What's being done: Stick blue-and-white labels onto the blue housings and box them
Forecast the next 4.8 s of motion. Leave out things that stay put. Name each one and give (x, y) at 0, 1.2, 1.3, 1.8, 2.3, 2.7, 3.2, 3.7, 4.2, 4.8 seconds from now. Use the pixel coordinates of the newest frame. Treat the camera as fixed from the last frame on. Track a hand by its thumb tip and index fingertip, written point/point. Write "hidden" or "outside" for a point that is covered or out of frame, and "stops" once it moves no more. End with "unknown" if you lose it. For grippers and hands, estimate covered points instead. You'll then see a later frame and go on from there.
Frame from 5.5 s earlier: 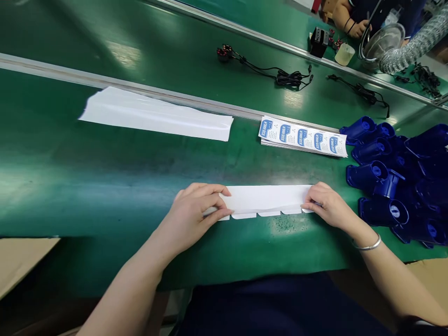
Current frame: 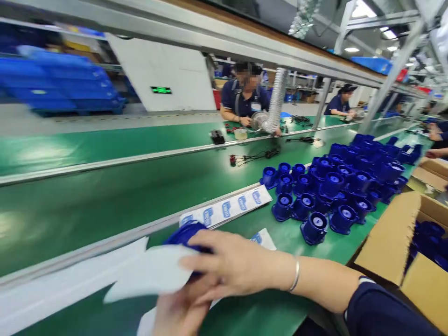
blue plastic housing: (188, 245) (201, 264) (203, 265) (208, 263) stops
blue-and-white label: (153, 271) (230, 257) stops
left hand: (185, 253)/(189, 235) (198, 262)/(203, 249) (201, 263)/(205, 249) (206, 262)/(211, 248) (207, 264)/(206, 247) (205, 263)/(207, 246) (206, 262)/(206, 246) (205, 263)/(206, 245) (203, 262)/(205, 243) (212, 265)/(205, 246)
right hand: (195, 301)/(181, 268) (224, 262)/(237, 254) (221, 265)/(234, 257) (219, 262)/(229, 254) stops

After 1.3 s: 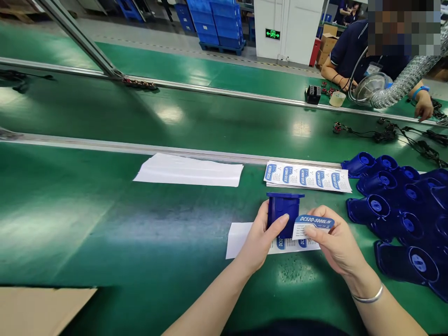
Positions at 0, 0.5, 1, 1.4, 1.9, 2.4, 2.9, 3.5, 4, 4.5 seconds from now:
blue-and-white label: (312, 227) (309, 221) (310, 222) (311, 223) (310, 223) (309, 223) (310, 223) (310, 224) (310, 224) (302, 231)
left hand: (286, 214)/(285, 200) (290, 216)/(289, 201) (290, 218)/(284, 197) (289, 216)/(285, 197) (290, 215)/(285, 197) (290, 216)/(286, 197) (288, 215)/(286, 195) (296, 223)/(286, 197) (296, 223)/(285, 197) (288, 212)/(280, 200)
right hand: (306, 231)/(314, 229) (302, 225)/(307, 220) (304, 225)/(309, 222) (304, 225)/(309, 221) (304, 225)/(309, 222) (303, 225)/(310, 223) (304, 226)/(311, 225) (304, 226)/(311, 222) (304, 226)/(310, 223) (298, 233)/(302, 226)

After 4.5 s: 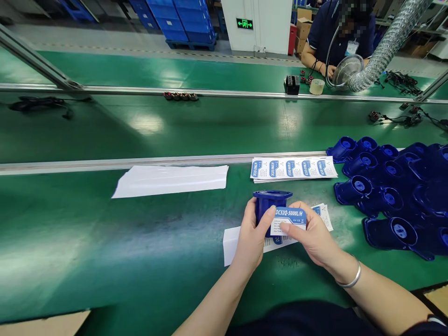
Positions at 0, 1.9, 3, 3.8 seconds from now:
blue plastic housing: (271, 212) (288, 224) (287, 232) (295, 223)
blue-and-white label: (288, 221) (292, 231) (283, 241) (291, 226)
left hand: (274, 206)/(267, 195) (267, 213)/(292, 215) (303, 238)/(295, 222) (294, 220)/(297, 210)
right hand: (283, 223)/(289, 216) (312, 202)/(301, 188) (292, 216)/(303, 184) (312, 196)/(313, 179)

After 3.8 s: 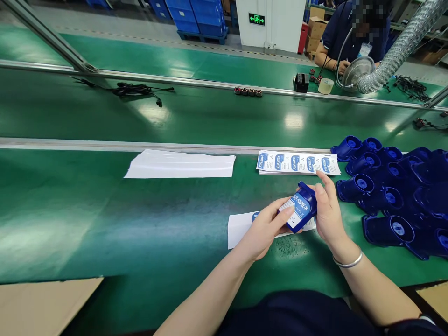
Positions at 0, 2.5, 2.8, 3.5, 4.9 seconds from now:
blue plastic housing: (299, 209) (147, 188) (109, 200) stops
blue-and-white label: (295, 211) hidden (122, 188) stops
blue plastic housing: hidden hidden hidden (268, 193) (279, 198)
left hand: (297, 208)/(299, 201) (162, 195)/(161, 181) (188, 183)/(183, 178) (265, 194)/(275, 188) (273, 200)/(265, 180)

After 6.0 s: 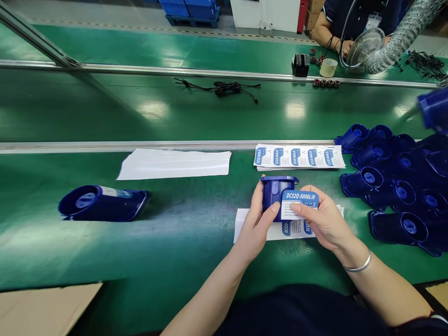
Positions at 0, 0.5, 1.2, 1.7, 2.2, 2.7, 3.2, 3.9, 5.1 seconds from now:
blue plastic housing: (278, 198) (278, 198) (277, 199) (277, 199) (277, 200) (274, 199) (268, 197) (280, 209) (297, 220)
blue-and-white label: (300, 204) (299, 205) (300, 205) (300, 206) (298, 207) (298, 205) (289, 205) (286, 221) (292, 222)
right hand: (293, 206)/(300, 203) (293, 206)/(300, 202) (293, 205)/(301, 203) (293, 206)/(301, 203) (291, 206)/(298, 204) (304, 194)/(300, 195) (305, 202)/(313, 211) (305, 206)/(314, 227) (319, 194)/(298, 183)

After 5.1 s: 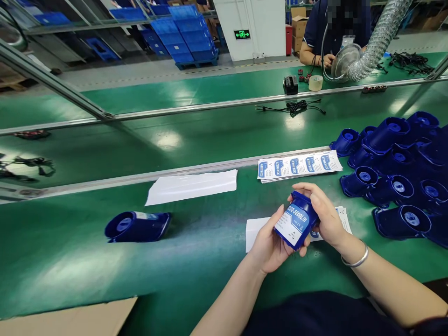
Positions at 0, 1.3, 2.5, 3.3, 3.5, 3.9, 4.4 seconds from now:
blue plastic housing: (297, 221) (291, 222) (293, 213) (288, 218) (288, 217) (292, 216) (291, 219)
blue-and-white label: (293, 224) (285, 227) (289, 217) (282, 222) (283, 221) (288, 219) (286, 218)
left hand: (284, 206)/(306, 215) (281, 206)/(288, 204) (303, 229)/(291, 198) (297, 217)/(293, 205) (303, 222)/(294, 204) (306, 225)/(293, 201) (300, 215)/(297, 208)
right hand: (311, 195)/(295, 188) (304, 229)/(299, 191) (308, 203)/(296, 190) (299, 216)/(289, 199) (301, 211)/(292, 195) (296, 204)/(293, 190) (294, 204)/(287, 194)

